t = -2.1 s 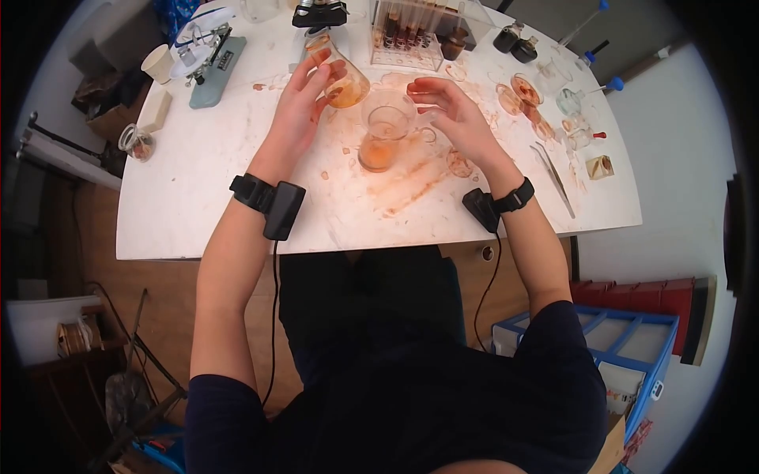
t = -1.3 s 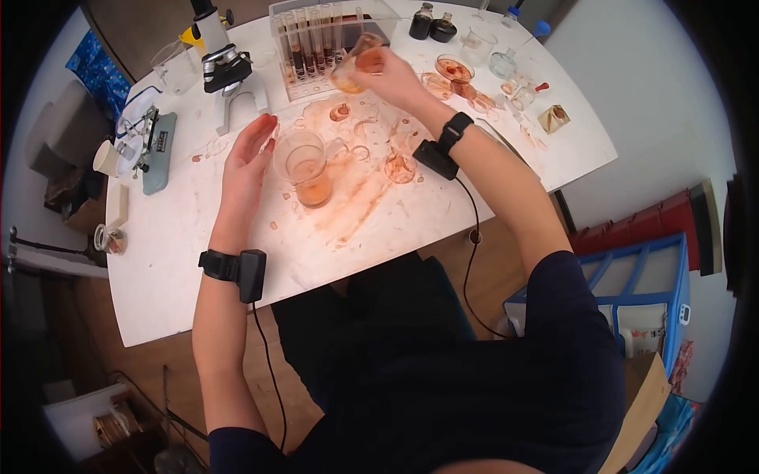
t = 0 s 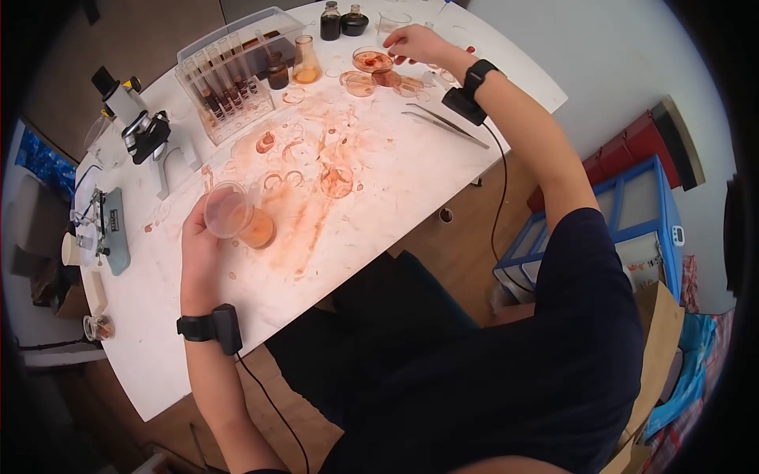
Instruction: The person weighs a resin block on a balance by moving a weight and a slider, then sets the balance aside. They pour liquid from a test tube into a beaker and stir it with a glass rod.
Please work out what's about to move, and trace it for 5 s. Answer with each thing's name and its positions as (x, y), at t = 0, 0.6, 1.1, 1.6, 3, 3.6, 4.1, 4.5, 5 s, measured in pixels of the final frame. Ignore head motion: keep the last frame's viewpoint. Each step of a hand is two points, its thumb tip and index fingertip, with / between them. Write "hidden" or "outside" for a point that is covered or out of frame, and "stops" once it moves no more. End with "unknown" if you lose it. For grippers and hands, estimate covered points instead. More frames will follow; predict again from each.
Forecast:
glass beaker with orange liquid: (247, 222) (248, 223) (248, 224) (249, 224) (249, 224) (245, 225) (243, 212) (240, 212) (229, 207)
clear plastic funnel: (228, 211) (230, 210) (232, 209) (235, 209) (235, 210) (234, 210) (220, 203) (199, 168) (192, 151)
small glass stopper: hidden (423, 79) (374, 31) (304, 35) (298, 38) stops
left hand: (228, 211)/(231, 190) (225, 204)/(226, 188) (227, 206)/(227, 187) (224, 205)/(225, 186) (231, 212)/(234, 193) (246, 244)/(245, 195) (252, 234)/(244, 199) (249, 230)/(235, 190) (240, 226)/(226, 188)
right hand: (392, 52)/(384, 48) (430, 84)/(418, 77) (365, 38)/(366, 24) (299, 34)/(311, 27) (300, 68)/(318, 50) (225, 124)/(219, 116) (237, 225)/(187, 176) (210, 192)/(179, 133) (202, 181)/(171, 107)

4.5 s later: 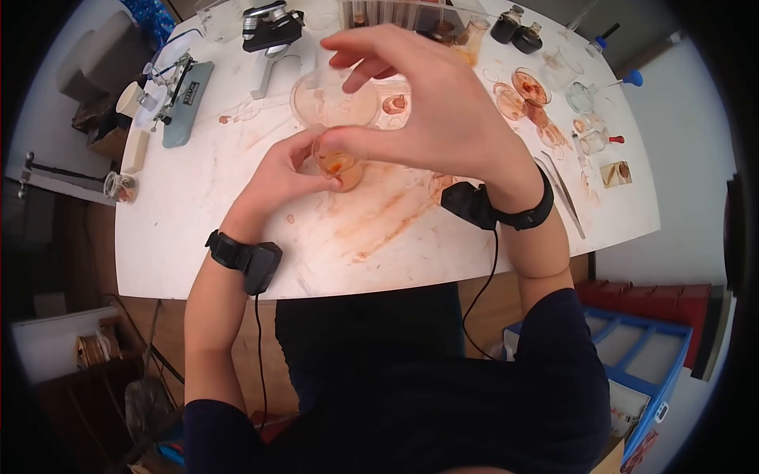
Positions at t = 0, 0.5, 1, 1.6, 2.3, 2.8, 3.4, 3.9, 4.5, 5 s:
glass beaker with orange liquid: (340, 166) (334, 155) (331, 154) (327, 158) (332, 152) (331, 150) (317, 140) (311, 133) stops
clear plastic funnel: (336, 104) (342, 84) (333, 106) (343, 92) outside (448, 11) (364, 162) (404, 150) (553, 14) (539, 5)
left hand: (340, 189)/(345, 137) (333, 181)/(338, 131) (329, 179)/(334, 130) (329, 176)/(332, 128) (336, 177)/(337, 131) (334, 178)/(336, 127) (325, 151)/(317, 111) (317, 147)/(309, 107) (310, 142)/(302, 105) (311, 141)/(302, 103)
right hand: (336, 141)/(332, 50) (337, 128)/(345, 14) (345, 139)/(319, 49) (340, 131)/(339, 46) outside (446, 3)/outside (365, 168)/(309, 106) (411, 136)/(362, 84) (605, 7)/outside (636, 16)/(610, 1)

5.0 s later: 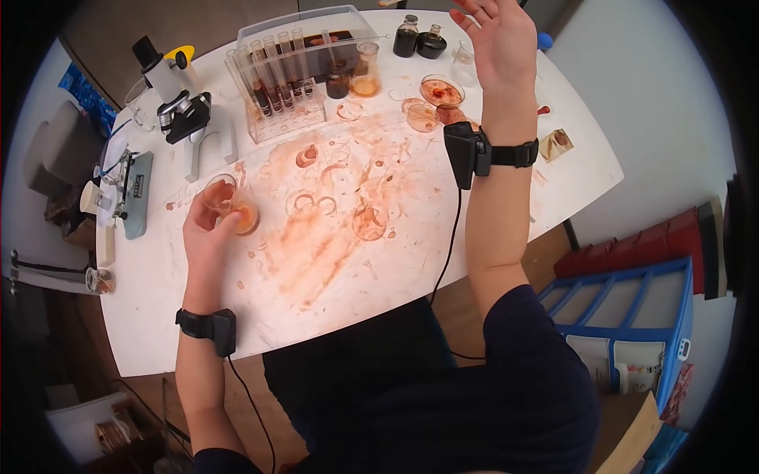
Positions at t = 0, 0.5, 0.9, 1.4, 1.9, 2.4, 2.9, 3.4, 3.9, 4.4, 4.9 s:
glass beaker with orange liquid: (232, 206) (233, 207) (234, 206) (234, 205) (234, 205) (233, 205) (248, 206) (246, 211) (243, 213) (243, 214) (237, 218)
clear plastic funnel: (373, 21) (368, 17) (360, 27) (350, 39) (340, 47) (337, 37) (240, 126) (228, 188) (228, 204) (234, 194) (209, 175)
left hand: (237, 214)/(223, 182) (234, 215)/(222, 183) (238, 214)/(224, 181) (238, 215)/(224, 182) (239, 216)/(224, 183) (240, 216)/(226, 183) (253, 228)/(239, 190) (252, 233)/(238, 197) (249, 231)/(232, 193) (249, 226)/(231, 187) (224, 205)/(220, 191)
right hand: outside outside (380, 0)/(362, 14) (360, 15)/(355, 27) (347, 24)/(347, 31) (350, 19)/(344, 15) (233, 134)/(233, 79) (235, 224)/(197, 172) (244, 234)/(189, 192) (242, 158)/(230, 116) (276, 71)/(280, 63)

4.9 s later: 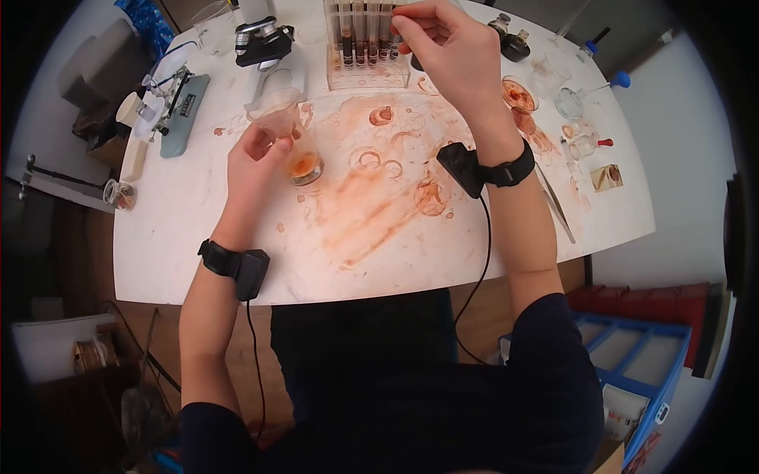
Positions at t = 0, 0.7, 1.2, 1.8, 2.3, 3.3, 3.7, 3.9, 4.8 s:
glass beaker with orange liquid: (299, 156) (300, 148) (312, 173) (315, 168) stops
clear plastic funnel: (276, 107) (291, 120) (309, 132) (318, 141) stops
left hand: (289, 139)/(287, 125) (299, 147)/(293, 114) (311, 165)/(313, 130) (315, 168)/(314, 130) (318, 166)/(317, 131) (330, 183)/(325, 147) stops
right hand: (400, 18)/(404, 13) (366, 49)/(368, 31) (301, 148)/(281, 105) (310, 172)/(284, 114) (307, 176)/(296, 108) (372, 24)/(390, 16) (376, 19)/(388, 18) (380, 18)/(390, 16) (371, 8)/(383, 8)

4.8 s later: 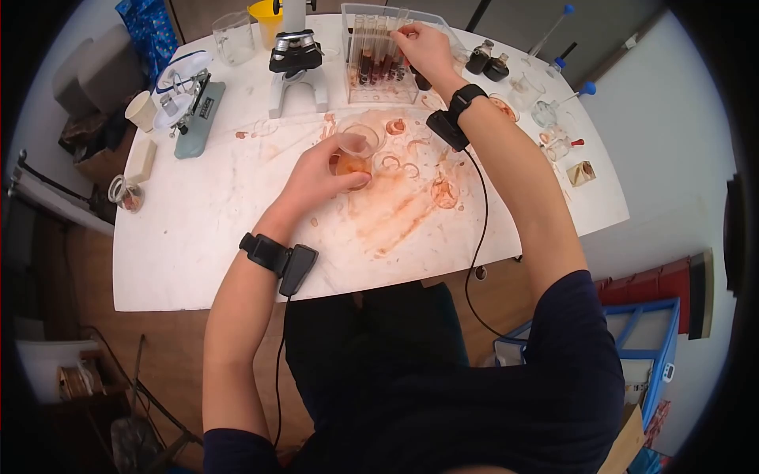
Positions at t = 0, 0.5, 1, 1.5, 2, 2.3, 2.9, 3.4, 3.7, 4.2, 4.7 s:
right hand: (393, 33)/(399, 34) (388, 49)/(395, 48) (422, 70)/(421, 73) (414, 56)/(414, 55) (407, 45)/(410, 42) (402, 52)/(406, 50) (399, 58)/(403, 60) stops

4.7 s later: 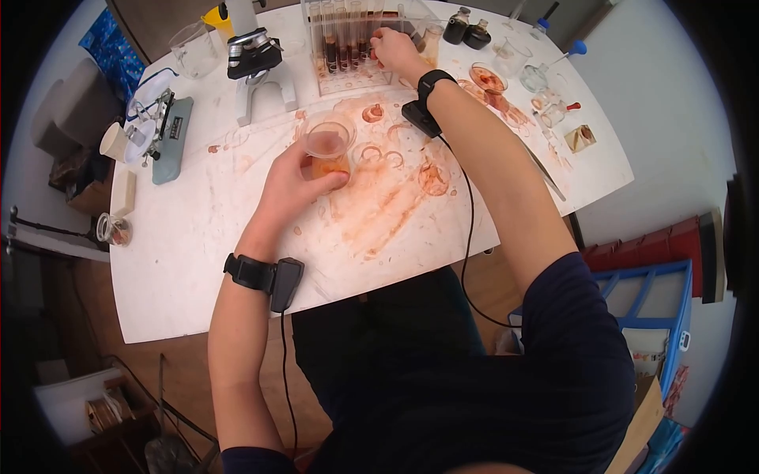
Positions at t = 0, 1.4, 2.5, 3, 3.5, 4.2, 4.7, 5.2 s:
glass test tube with dark liquid: (376, 34) (376, 37) (378, 34) (380, 31) (381, 34) (378, 45) (377, 44) (388, 48)
right hand: (367, 39)/(372, 41) (369, 35)/(378, 33) (372, 33)/(385, 34) (372, 37)/(378, 39) (374, 36)/(385, 37) (371, 44)/(381, 44) (371, 45)/(380, 45) (379, 50)/(388, 51)

